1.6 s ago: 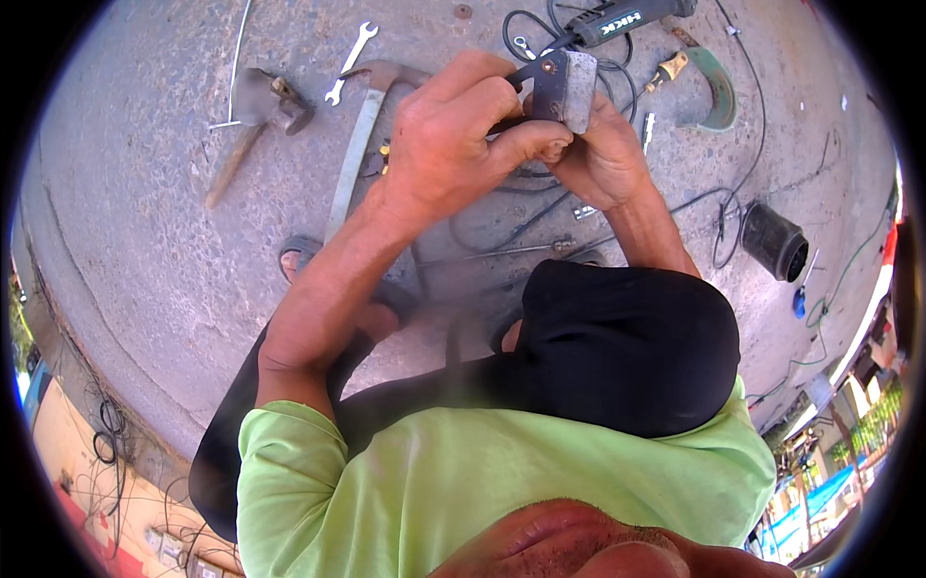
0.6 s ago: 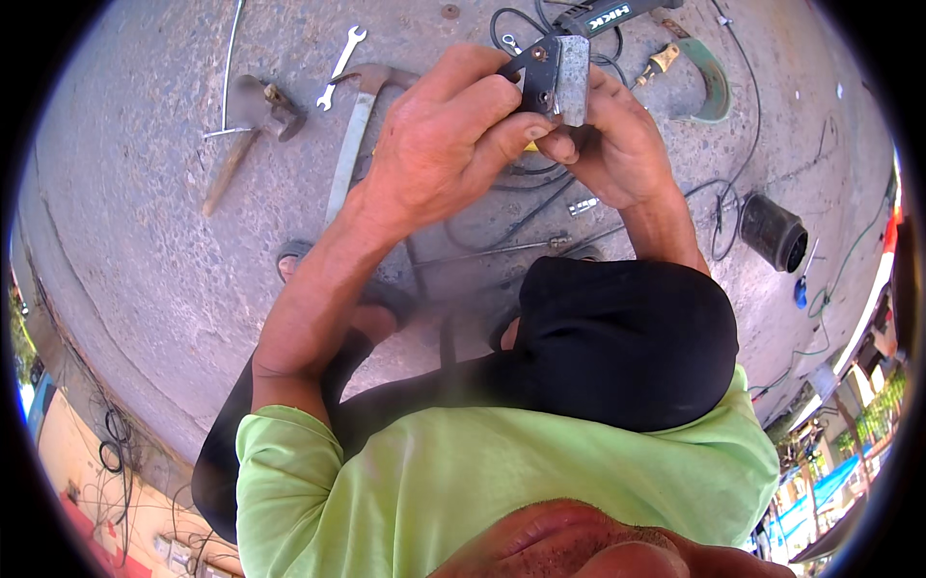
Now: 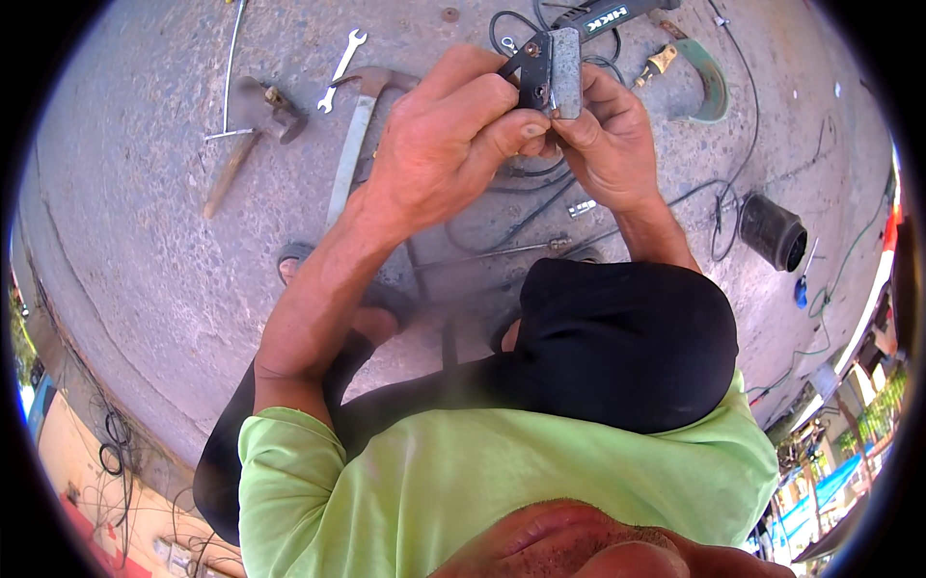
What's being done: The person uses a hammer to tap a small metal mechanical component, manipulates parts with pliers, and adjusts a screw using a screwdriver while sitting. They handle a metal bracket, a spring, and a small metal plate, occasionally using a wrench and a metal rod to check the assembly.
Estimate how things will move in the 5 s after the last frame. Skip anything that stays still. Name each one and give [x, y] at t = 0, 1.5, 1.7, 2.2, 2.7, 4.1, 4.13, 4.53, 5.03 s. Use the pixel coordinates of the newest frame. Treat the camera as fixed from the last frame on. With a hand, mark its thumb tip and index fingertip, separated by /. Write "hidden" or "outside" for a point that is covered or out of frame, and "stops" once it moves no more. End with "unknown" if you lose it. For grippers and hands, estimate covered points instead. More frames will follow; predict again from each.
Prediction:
black metal bracket assembly with grey plate: [547, 72] [556, 64] [559, 62] [547, 60] [528, 64] [443, 100] [445, 99] [438, 90] [426, 78]
yellow-handled screwdriver: [528, 147] [528, 147] [528, 147] [528, 147] [528, 147] [516, 145] [514, 146] [595, 93] [577, 96]
left hand: [532, 124]/[516, 107] [547, 117]/[519, 36] [548, 121]/[524, 30] [525, 107]/[515, 46] [520, 93]/[517, 49] [439, 68]/[450, 68] [443, 69]/[453, 69] [438, 65]/[448, 62] [420, 52]/[433, 43]
right hand: [556, 102]/[534, 85] [581, 98]/[522, 60] [583, 94]/[524, 59] [560, 80]/[532, 82] [543, 68]/[523, 89] [538, 150]/[534, 123] [536, 152]/[531, 125] [588, 108]/[592, 70] [620, 128]/[621, 105]

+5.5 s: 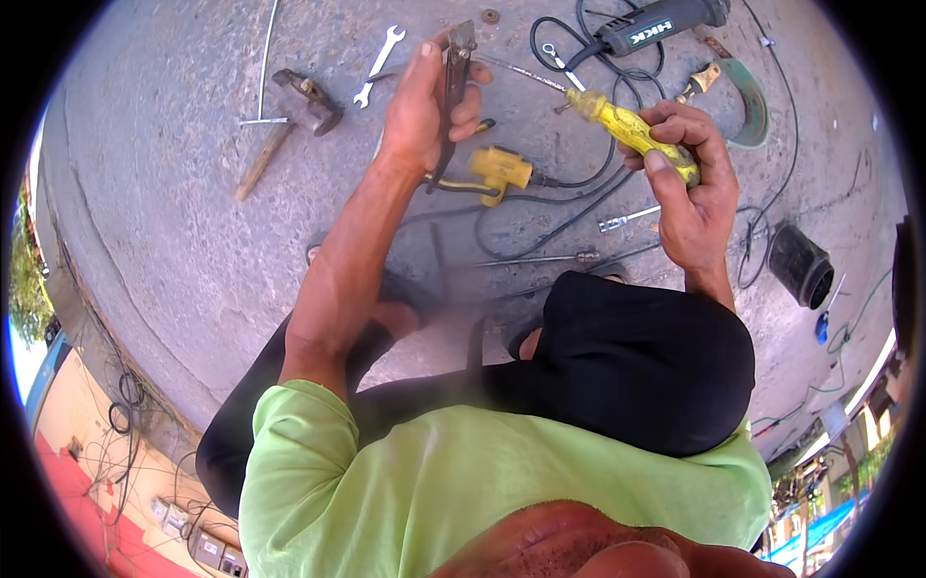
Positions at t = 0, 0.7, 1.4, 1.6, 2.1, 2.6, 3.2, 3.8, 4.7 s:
black metal bracket assembly with grey plate: [456, 78] [453, 84] [450, 81] [453, 82] [460, 85] [497, 71] [521, 83] [454, 21] [233, 119]
yellow-handled screwdriver: [611, 117] [591, 131] [578, 141] [580, 144] [591, 145] [648, 168] [623, 216] [606, 152] [410, 86]
left hand: [428, 45]/[466, 33] [439, 49]/[449, 24] [430, 48]/[463, 37] [436, 50]/[465, 38] [443, 37]/[459, 20] [520, 114]/[500, 20] [547, 141]/[542, 39] [465, 85]/outside [238, 163]/[241, 83]
right hand: [655, 157]/[656, 133] [623, 162]/[617, 119] [600, 171]/[588, 129] [590, 166]/[584, 127] [614, 158]/[589, 139] [650, 196]/[650, 155] [655, 221]/[607, 218] [617, 182]/[591, 150] [371, 102]/[414, 97]

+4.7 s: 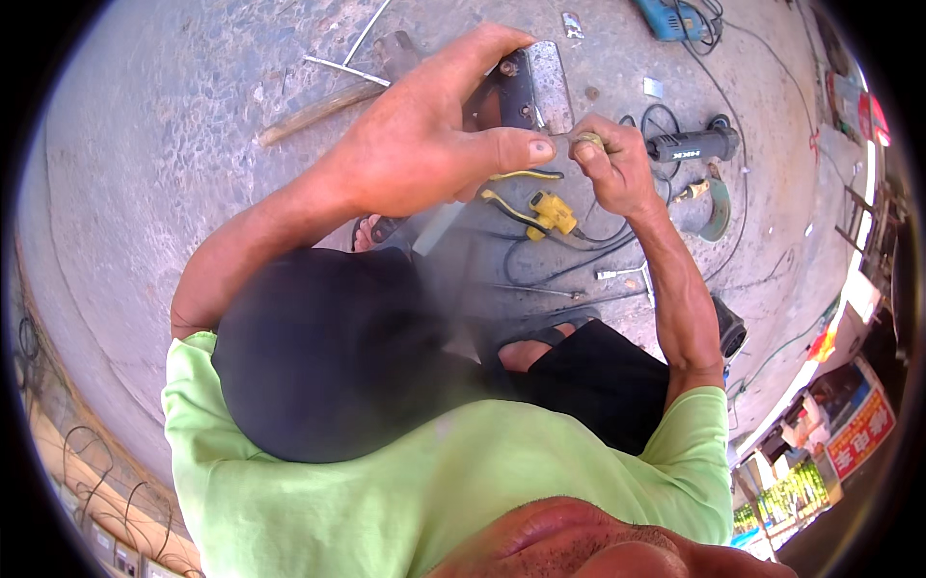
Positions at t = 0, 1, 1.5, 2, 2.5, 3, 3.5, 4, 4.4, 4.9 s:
black metal bracket assembly with grey plate: [530, 91] [449, 107] [480, 109] [536, 55] [535, 55] [553, 83] [543, 65] [552, 80] stops
yellow-handled screwdriver: [586, 144] [562, 123] [550, 131] [538, 139] stops
claw hammer with metal handle: [441, 221] [441, 221] [441, 221] [441, 221] [480, 142] [523, 93] [513, 101] [529, 87] stops
left hand: [545, 144]/[532, 59] [458, 75]/[510, 85] [510, 99]/[490, 101] [479, 169]/[462, 142] [468, 169]/[465, 158] [484, 128]/[476, 112] [473, 128]/[467, 113] [485, 119]/[477, 101] [487, 120]/[476, 103] [487, 127]/[478, 110]
right hand: [569, 144]/[574, 149] [556, 133]/[574, 120] [520, 113]/[515, 94] [554, 78]/[562, 69] [551, 88]/[563, 83] stops

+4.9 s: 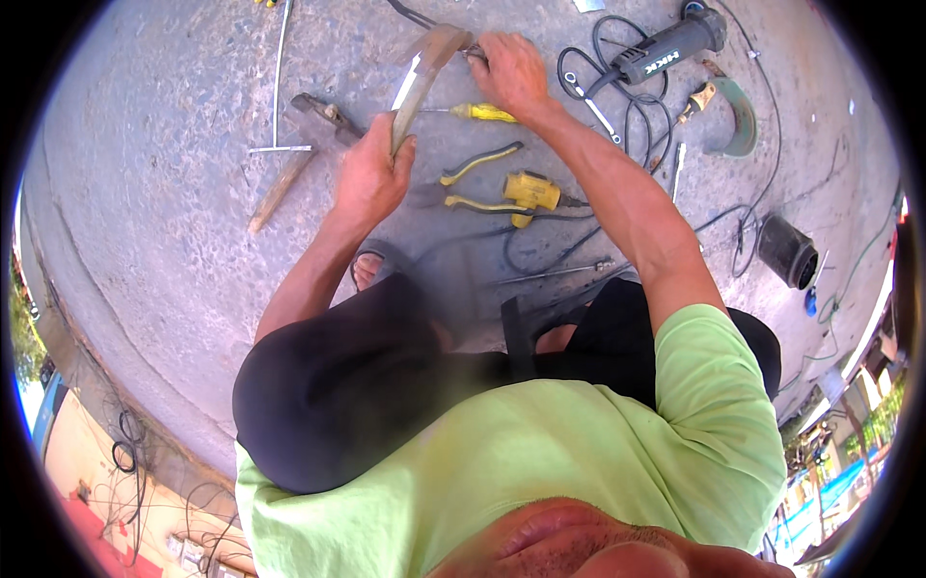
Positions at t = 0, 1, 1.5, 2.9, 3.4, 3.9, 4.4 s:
black metal bracket assembly with grey plate: [475, 52] [409, 58] [365, 140] [305, 156] [261, 172] [270, 171] [272, 173]
yellow-handled screwdriver: [479, 111] [479, 111] [479, 111] [473, 139] [472, 104] [402, 137] [395, 135]
claw hammer with metal handle: [411, 95] [279, 260] stops
left hand: [412, 142]/[396, 129] [350, 190]/[339, 177] [341, 177]/[381, 148] [245, 136]/[327, 102] [201, 152]/[275, 124] [209, 142]/[277, 141] [219, 140]/[289, 143]
right hand: [475, 60]/[486, 52] [459, 43]/[463, 31] [402, 99]/[379, 89] [478, 139]/[473, 113] [485, 120]/[485, 94] [426, 165]/[402, 120] [426, 150]/[381, 123]

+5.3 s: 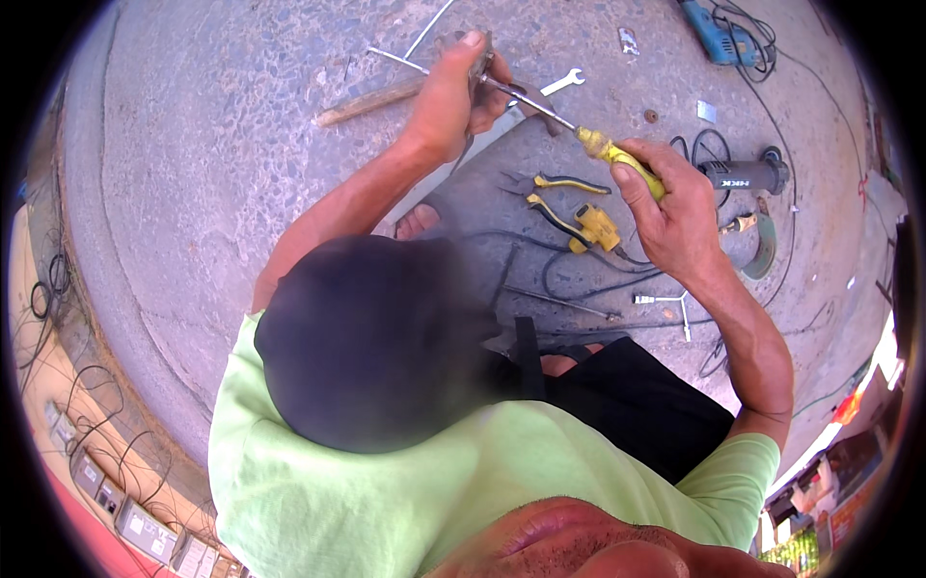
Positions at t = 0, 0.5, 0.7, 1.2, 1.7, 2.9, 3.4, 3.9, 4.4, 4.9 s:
black metal bracket assembly with grey plate: [477, 75] [484, 90] [492, 96] [492, 112] [514, 102] [508, 112] [515, 100] [509, 94] [524, 93] [533, 134]
yellow-handled screwdriver: [605, 150] [606, 162] [602, 189] [629, 204] [636, 179] [640, 214] [622, 203] [628, 176] [633, 207] [601, 161]
claw hammer with metal handle: [486, 137] [486, 137] [486, 137] [486, 137] [486, 137] [486, 137] [486, 137] [486, 137] [498, 129] [505, 125]
left hand: [469, 34]/[503, 74] [480, 47]/[510, 86] [492, 58]/[515, 93] [504, 190]/[553, 74] [564, 169]/[515, 80] [560, 173]/[535, 107] [560, 167]/[527, 105] [560, 150]/[528, 102] [583, 161]/[540, 95] [502, 49]/[551, 85]
right hand: [617, 170]/[628, 147] [606, 186]/[600, 184] [622, 189]/[592, 209] [646, 230]/[621, 204] [634, 201]/[635, 170] [650, 197]/[632, 223] [627, 216]/[611, 222] [631, 196]/[634, 171] [643, 201]/[616, 214] [557, 168]/[555, 149]

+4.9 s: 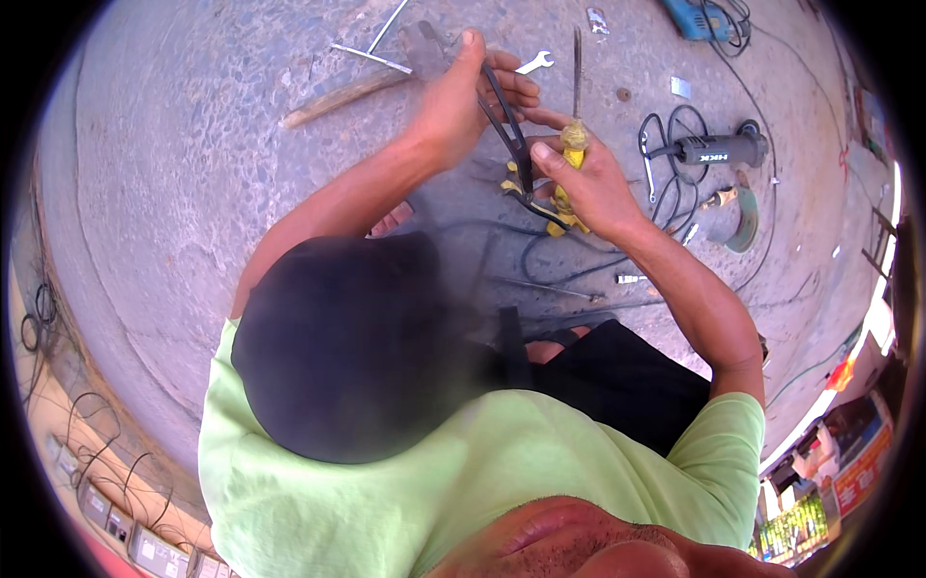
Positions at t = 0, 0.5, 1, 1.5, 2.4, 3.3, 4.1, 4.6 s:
black metal bracket assembly with grey plate: [503, 118] [559, 106] [562, 111] [562, 107] [559, 102] [561, 100] [553, 62] [479, 72]
yellow-handled screwdriver: [574, 142] [593, 128] [591, 139] [590, 135] [607, 122] [608, 122] [612, 100] [543, 134]
claw hammer with metal handle: [484, 108] [474, 109] [454, 120] [504, 83] [519, 78] [513, 75] [430, 134] hidden
left hand: [467, 34]/[519, 68] [481, 128]/[462, 102] [437, 149]/[430, 120] [480, 113]/[483, 80] [482, 101]/[492, 71] [482, 101]/[489, 71] [438, 102]/[420, 65] [464, 41]/[461, 8]
right hand: [529, 152]/[526, 133] [568, 137]/[565, 117] [570, 142]/[564, 125] [573, 138]/[570, 118] [583, 123]/[573, 119] [584, 124]/[573, 119] [588, 94]/[552, 82] [515, 131]/[503, 116]

